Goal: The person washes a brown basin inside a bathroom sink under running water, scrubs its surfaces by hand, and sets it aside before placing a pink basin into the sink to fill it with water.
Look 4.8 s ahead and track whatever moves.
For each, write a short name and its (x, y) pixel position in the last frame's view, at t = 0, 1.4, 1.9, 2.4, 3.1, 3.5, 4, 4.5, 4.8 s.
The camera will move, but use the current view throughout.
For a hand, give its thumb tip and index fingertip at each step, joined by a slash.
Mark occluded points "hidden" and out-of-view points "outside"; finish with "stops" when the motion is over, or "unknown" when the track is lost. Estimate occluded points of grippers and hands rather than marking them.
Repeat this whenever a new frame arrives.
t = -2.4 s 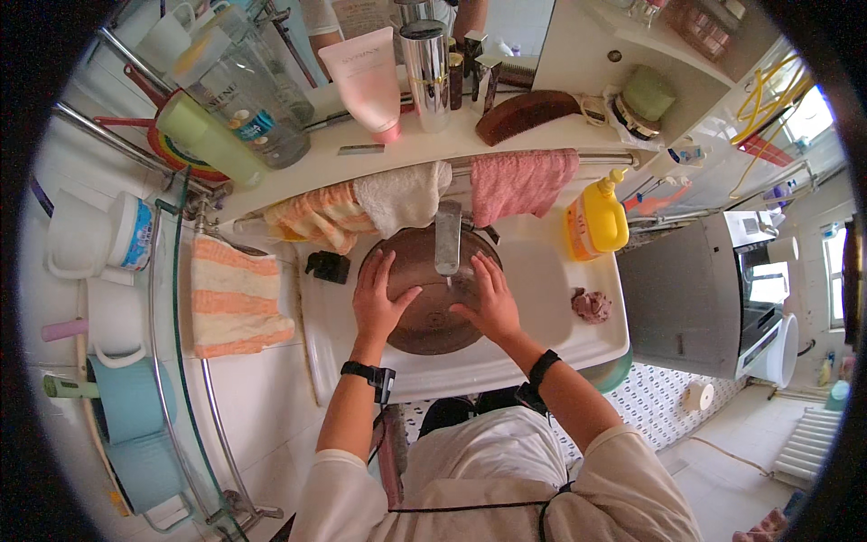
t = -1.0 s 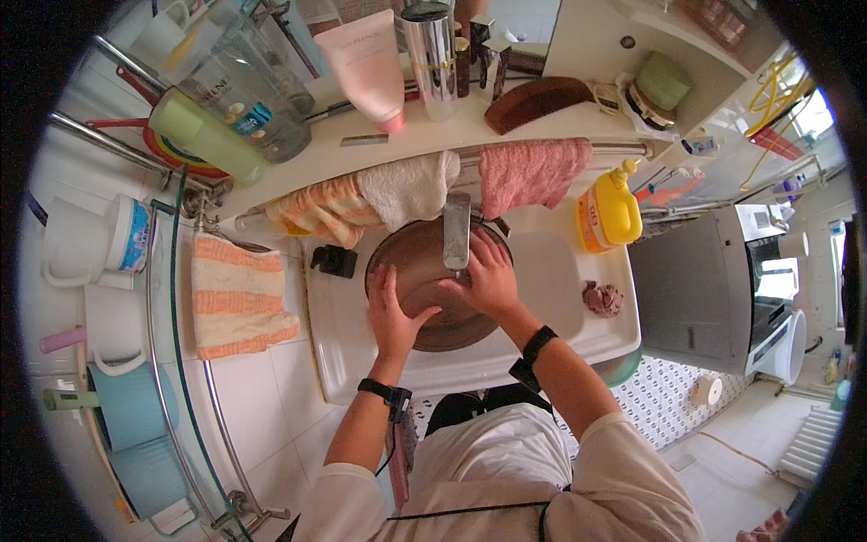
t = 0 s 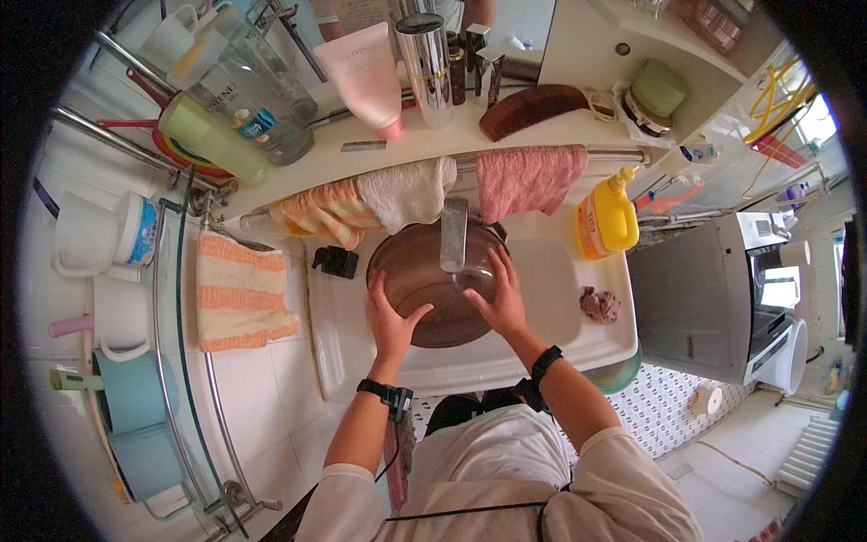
left hand: (428, 306)/(384, 271) (420, 296)/(390, 263) (424, 310)/(381, 283) (440, 297)/(413, 250) (442, 301)/(416, 259) (429, 308)/(384, 279) (435, 304)/(401, 257) (415, 316)/(377, 292) (429, 310)/(387, 267)
right hand: (467, 294)/(495, 255) (465, 292)/(489, 254) (447, 292)/(451, 249) (468, 301)/(493, 262) (457, 296)/(481, 259) (477, 296)/(509, 259) (448, 294)/(466, 244) (449, 291)/(470, 246) (451, 299)/(465, 246)

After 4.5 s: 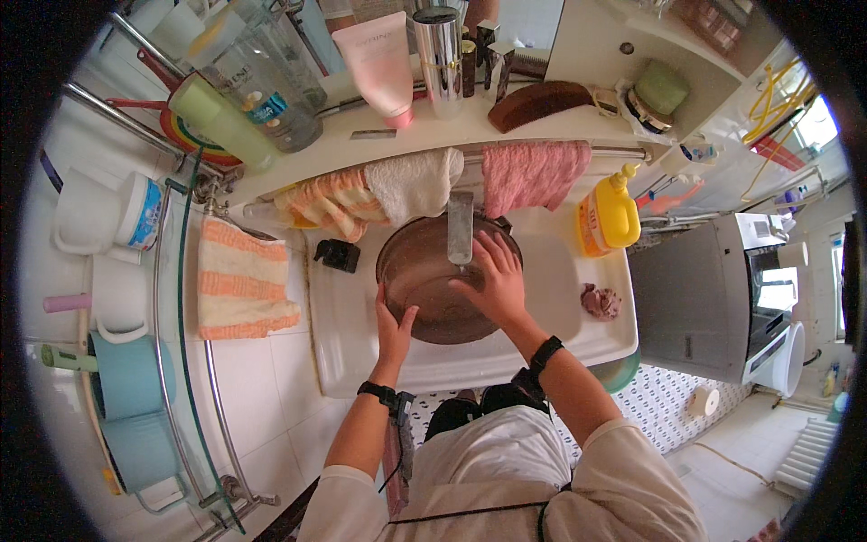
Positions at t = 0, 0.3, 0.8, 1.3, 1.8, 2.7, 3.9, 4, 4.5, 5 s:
left hand: (420, 308)/(382, 283) (435, 301)/(395, 257) (449, 290)/(407, 254) (444, 292)/(403, 249) (432, 304)/(390, 273) (428, 299)/(388, 260) (446, 293)/(417, 248) (445, 290)/(425, 248) (448, 293)/(432, 242) (425, 301)/(393, 260)
right hand: (456, 283)/(478, 238) (458, 291)/(474, 238) (473, 289)/(483, 242) (467, 285)/(479, 243) (471, 279)/(499, 240) (456, 292)/(475, 243) (445, 298)/(458, 249) (447, 289)/(464, 241) (479, 294)/(507, 247) (459, 289)/(473, 233)

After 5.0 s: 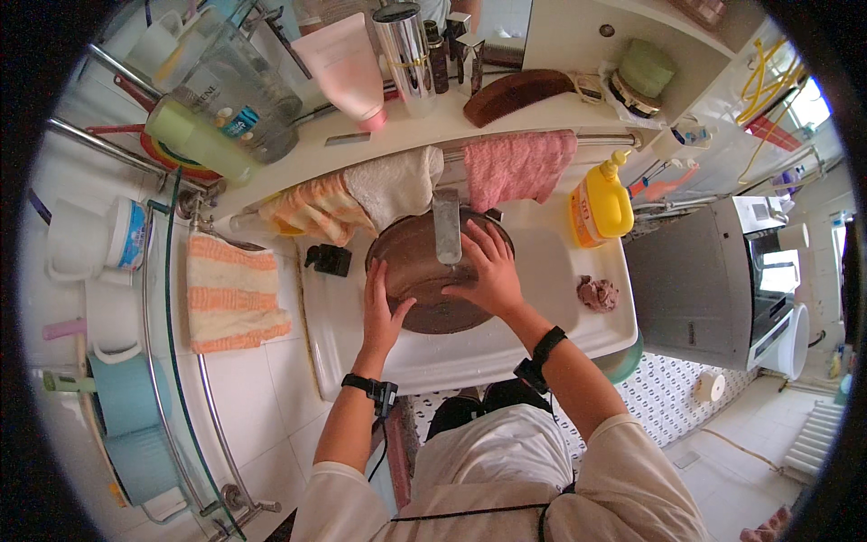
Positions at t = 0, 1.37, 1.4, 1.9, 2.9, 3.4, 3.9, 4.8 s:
translucent brown basin: (439, 271) (434, 273) (434, 273) (436, 279) (426, 295) (428, 293) (449, 299) (495, 296)
left hand: (417, 303)/(381, 263) (411, 287)/(375, 256) (409, 286)/(374, 257) (351, 292)/(363, 291) (362, 312)/(369, 305) (376, 295)/(353, 279) (413, 270)/(400, 239) (432, 301)/(425, 292)
right hand: (448, 289)/(459, 232) (460, 288)/(475, 241) (463, 291)/(480, 242) (441, 298)/(446, 268) (486, 294)/(497, 303) (471, 298)/(482, 301) (466, 274)/(475, 275) (485, 338)/(500, 326)

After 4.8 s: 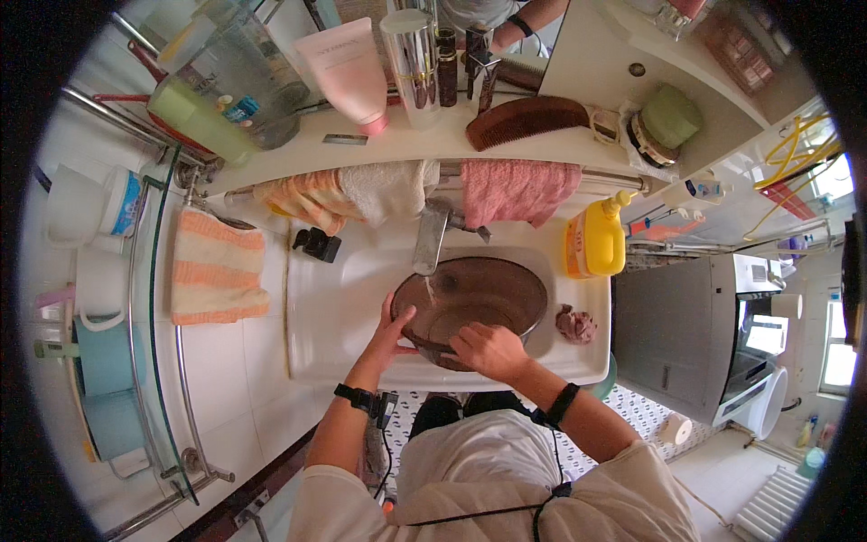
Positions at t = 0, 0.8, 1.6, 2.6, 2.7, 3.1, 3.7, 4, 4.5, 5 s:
translucent brown basin: (469, 310) (444, 313) (464, 311) (478, 350) (511, 353) (621, 385) (598, 420) (582, 397) (572, 372) (576, 388)
green plastic basin: (608, 377) (608, 377) (608, 377) (608, 377) (608, 377) (608, 377) (608, 377) (608, 377) (608, 377) (576, 381)
metal faucet lever: (481, 232) (461, 231) (450, 227) (450, 227) (450, 227) (450, 227) (450, 227) hidden hidden hidden
left hand: (406, 305)/(402, 293) (375, 326)/(368, 307) (384, 289)/(393, 282) (386, 373)/(379, 313) (399, 397)/(403, 327) (576, 409)/(585, 356) (584, 390)/(593, 371) (564, 376)/(568, 358) (549, 356)/(549, 342) (562, 366)/(557, 353)
right hand: (451, 351)/(468, 343) (464, 247)/(476, 241) (550, 281)/(539, 308) (567, 350)/(577, 318) (585, 372)/(603, 334) (655, 428)/(679, 407) (601, 454)/(608, 450) (580, 435)/(586, 432) (572, 410)/(578, 412) (575, 416)/(577, 414)

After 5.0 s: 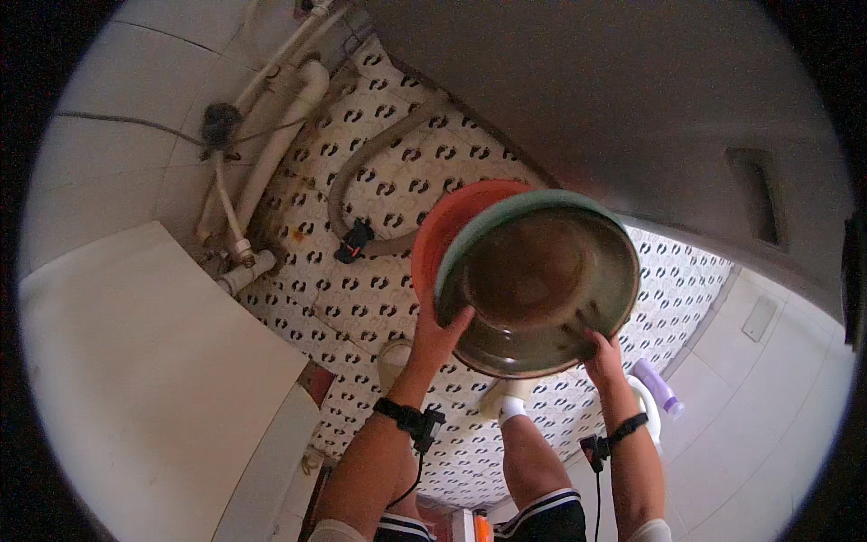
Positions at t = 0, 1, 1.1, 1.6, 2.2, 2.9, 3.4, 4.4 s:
translucent brown basin: (539, 290) (599, 312) (590, 303) (568, 304) (629, 301) hidden hidden hidden
green plastic basin: (528, 275) (594, 311) (588, 302) (563, 299) (628, 291) hidden hidden hidden
orange plastic basin: (450, 225) (460, 293) (444, 300) (423, 314) (550, 346) (590, 320) stops
translucent pink basin: hidden (437, 296) (422, 300) (409, 316) (526, 343) (578, 322) (552, 325) outside
left hand: (461, 301)/(438, 276) (396, 317)/(395, 314) (377, 332)/(374, 324) (374, 361)/(381, 360) (454, 384)/(453, 380) (529, 371)/(509, 336) (523, 338)/(505, 322) outside
right hand: (582, 327)/(585, 311) (608, 373)/(601, 365) (600, 364)/(592, 357) (567, 355)/(572, 366) (576, 376)/(621, 357) (548, 383)/(562, 357) (538, 383)/(546, 373) outside/(699, 512)

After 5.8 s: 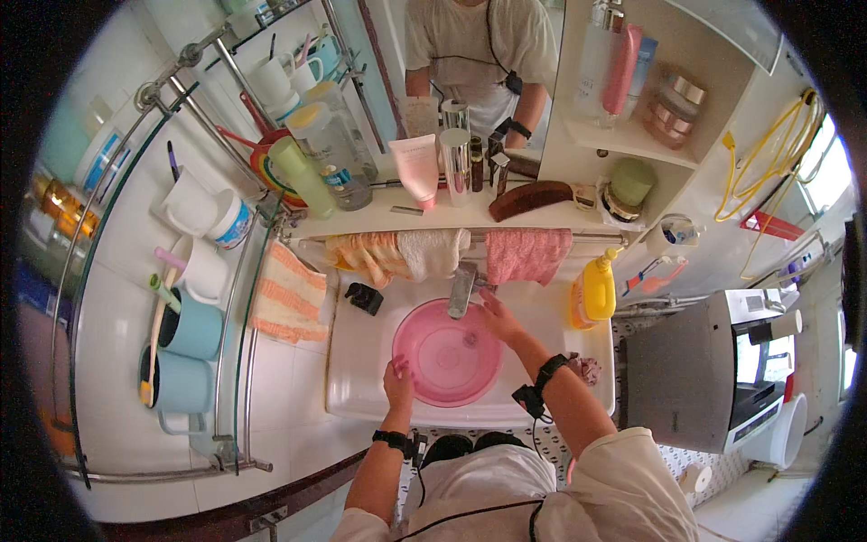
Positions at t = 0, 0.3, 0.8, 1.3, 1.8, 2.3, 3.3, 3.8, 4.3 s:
left hand: (404, 364)/(401, 356) (405, 351)/(403, 347) (419, 343)/(411, 329) (425, 360)/(414, 336) (411, 357)/(401, 341) (411, 359)/(399, 343) (424, 378)/(412, 359) (428, 368)/(416, 347) (430, 362)/(419, 344)
right hand: (477, 307)/(481, 288) (483, 320)/(497, 298) (493, 357)/(494, 349) (485, 362)/(483, 360) (485, 368)/(495, 352) (461, 373)/(459, 354) (466, 384)/(461, 364) (472, 376)/(470, 363) (465, 385)/(459, 372)

